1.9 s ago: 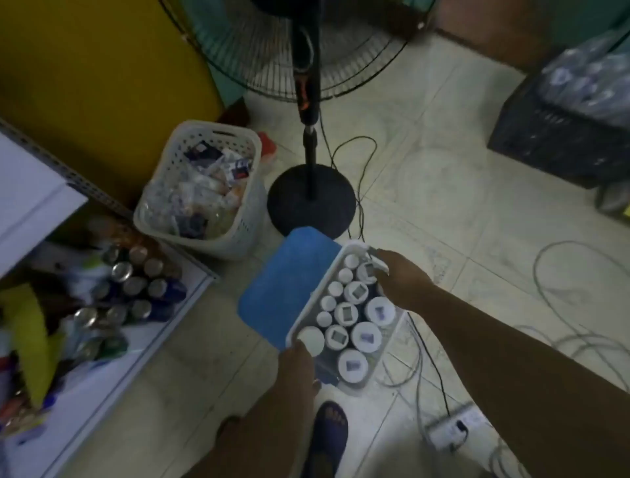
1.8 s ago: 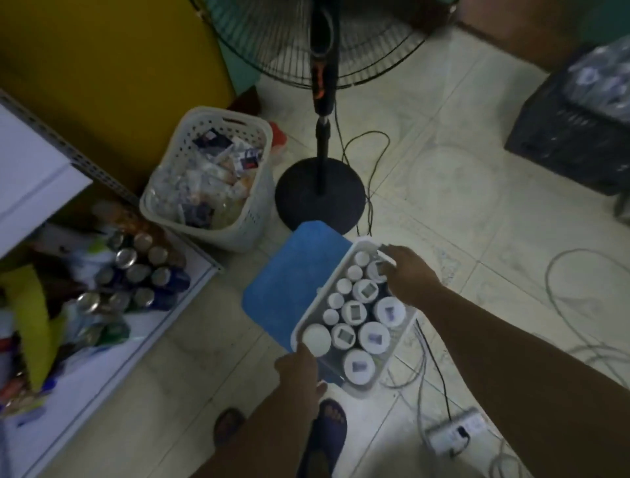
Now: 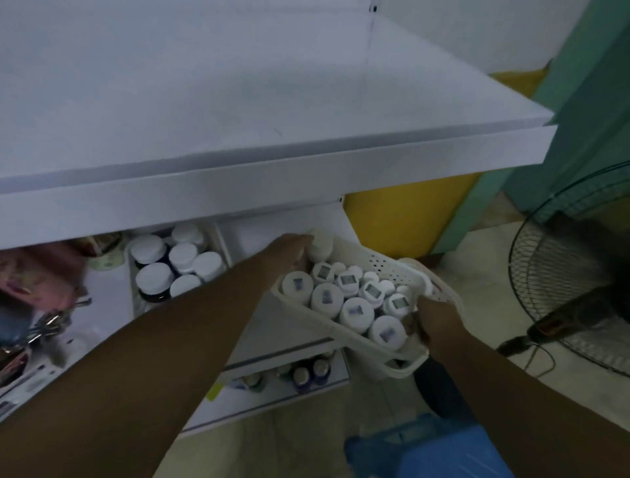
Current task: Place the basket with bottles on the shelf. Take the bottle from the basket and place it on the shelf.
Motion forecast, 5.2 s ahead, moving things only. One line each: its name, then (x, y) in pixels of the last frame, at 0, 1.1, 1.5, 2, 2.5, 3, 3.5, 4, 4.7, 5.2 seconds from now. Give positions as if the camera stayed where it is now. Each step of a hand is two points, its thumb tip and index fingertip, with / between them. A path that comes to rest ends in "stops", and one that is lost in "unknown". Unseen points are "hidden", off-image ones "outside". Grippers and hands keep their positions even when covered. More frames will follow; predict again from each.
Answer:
white plastic basket of white bottles: (352, 301) (278, 286) (260, 301) stops
dark bottle with pink label: hidden (153, 328) (168, 325) (152, 319) outside hidden hidden hidden hidden hidden
dark bottle with pink label: hidden (214, 310) (210, 308) (212, 298) (96, 410) hidden hidden hidden hidden hidden
right hand: (417, 299)/(413, 310) (285, 292)/(303, 309) (211, 319)/(215, 280) (199, 303)/(223, 266) (73, 389)/(87, 325) unknown

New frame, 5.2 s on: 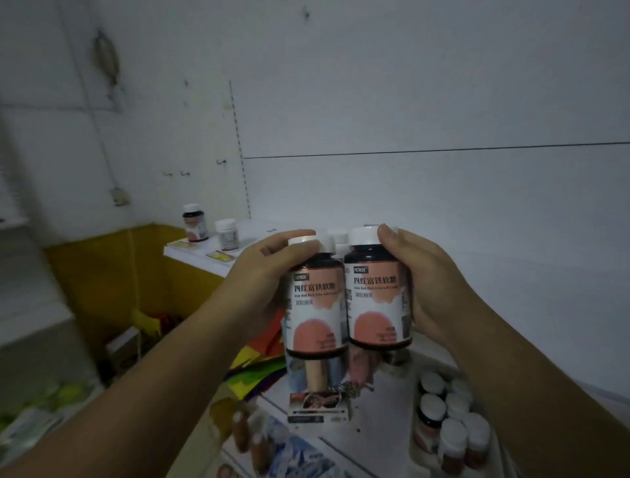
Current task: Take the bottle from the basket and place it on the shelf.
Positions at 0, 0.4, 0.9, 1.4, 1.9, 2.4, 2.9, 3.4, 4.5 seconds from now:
dark bottle with pink label: (315, 299) (201, 299) (106, 285) (142, 237) (157, 214) (154, 172) (192, 195) (199, 204) (164, 201)
dark bottle with pink label: (377, 291) (217, 290) (106, 269) (135, 220) (150, 208) (168, 206) (185, 219) (182, 217) (187, 207)
left hand: (320, 247)/(324, 233) (194, 247)/(207, 237) (93, 241)/(119, 235) (127, 203)/(139, 204) (150, 188)/(161, 190) (155, 151)/(156, 151) (208, 186)/(211, 184) (212, 206)/(217, 202) (227, 211)/(250, 200)
right hand: (376, 231)/(355, 245) (219, 238)/(227, 243) (125, 228)/(142, 234) (140, 196)/(156, 197) (157, 191)/(174, 192) (177, 195)/(189, 191) (194, 211)/(204, 204) (194, 214)/(199, 206) (206, 232)/(232, 213)

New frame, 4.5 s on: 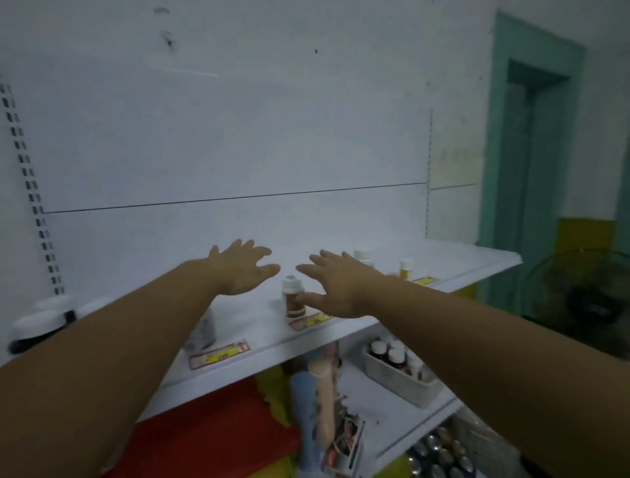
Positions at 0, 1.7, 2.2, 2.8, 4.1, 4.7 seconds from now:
dark bottle with pink label: (378, 351) (395, 364) (396, 364) (441, 355) (159, 267) (102, 269)
white bottle with red label: hidden (412, 365) (415, 356) (452, 342) (215, 260) (141, 249)
left hand: (277, 263)/(270, 247) (413, 362)/(397, 351) (409, 350)/(394, 345) (447, 332)/(434, 326) (182, 212)/(162, 218) (102, 238)/(91, 228)
right hand: (298, 292)/(296, 260) (422, 364)/(410, 346) (416, 346)/(414, 338) (451, 320)/(440, 321) (207, 206)/(189, 231) (110, 204)/(107, 223)

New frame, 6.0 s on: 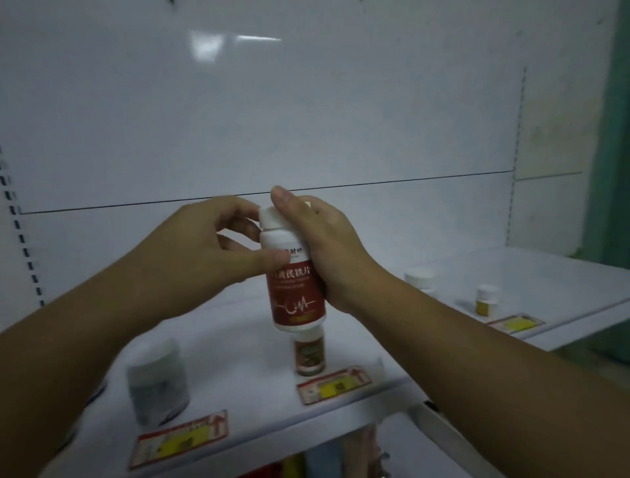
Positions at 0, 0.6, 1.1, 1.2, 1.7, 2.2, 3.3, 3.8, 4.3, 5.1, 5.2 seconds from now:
white bottle with red label: (292, 268) (489, 264) (443, 301) stops
white bottle with red label: (462, 408) (462, 408) (462, 408) (462, 408) (462, 408) (462, 408) (483, 403) (584, 442) (582, 386) (386, 226) (390, 246)
white bottle with red label: hidden (486, 413) (486, 413) (486, 413) (486, 413) (486, 413) (512, 406) (600, 420) (540, 364) (429, 214) (411, 233)
left hand: (293, 255)/(283, 222) (442, 258)/(430, 239) (427, 282)/(418, 271) (426, 282)/(417, 272) (526, 264)/(524, 279) (510, 452)/(485, 428) (481, 385)/(465, 376) (558, 401)/(546, 385) (582, 343)/(535, 322) (392, 198)/(375, 189) (395, 219)/(377, 214)
right hand: (269, 200)/(265, 218) (487, 218)/(471, 211) (442, 266)/(429, 257) (441, 265)/(427, 257) (508, 288)/(488, 276) (561, 447)/(537, 413) (513, 387)/(510, 375) (619, 373)/(597, 378) (567, 303)/(535, 325) (435, 175)/(434, 182) (418, 197)/(415, 206)

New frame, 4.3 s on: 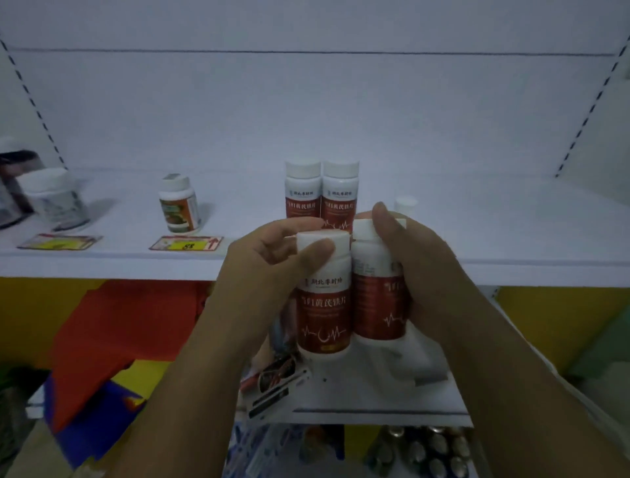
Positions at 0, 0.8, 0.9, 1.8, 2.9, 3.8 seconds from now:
white bottle with red label: (324, 294) (274, 93) (289, 123) (309, 154) stops
white bottle with red label: (379, 282) (354, 79) (345, 104) (339, 148) stops
white bottle with red label: (398, 302) (398, 302) (398, 302) (398, 302) (398, 302) (426, 311)
left hand: (328, 248)/(328, 222) (279, 54)/(272, 41) (294, 88)/(288, 82) (305, 112)/(304, 112) (385, 317)/(378, 301) (405, 319)/(399, 290)
right hand: (366, 208)/(343, 229) (351, 23)/(357, 38) (338, 61)/(345, 78) (341, 118)/(343, 115) (414, 328)/(412, 307) (413, 313)/(419, 305)

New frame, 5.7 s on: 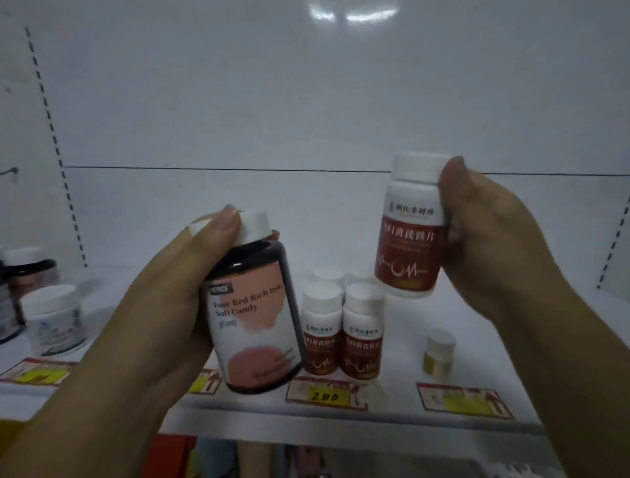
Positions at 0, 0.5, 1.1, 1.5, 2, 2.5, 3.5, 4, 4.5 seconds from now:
dark bottle with pink label: (250, 304) (244, 244) (237, 256) (132, 268) outside outside (6, 243) (9, 240) hidden
white bottle with red label: (413, 225) (336, 227) (329, 262) hidden hidden hidden hidden (296, 285) (296, 285)
left hand: (238, 206)/(270, 219) (240, 184)/(267, 205) (239, 200)/(255, 215) (128, 200)/(149, 204) outside outside (20, 246)/(38, 244) (36, 199)/(61, 193) (192, 225)/(235, 193)
right hand: (462, 160)/(415, 176) (336, 200)/(333, 190) (332, 267)/(317, 258) (100, 228)/(74, 193) outside outside (19, 243)/(29, 246) (41, 234)/(76, 206) (191, 270)/(229, 223)

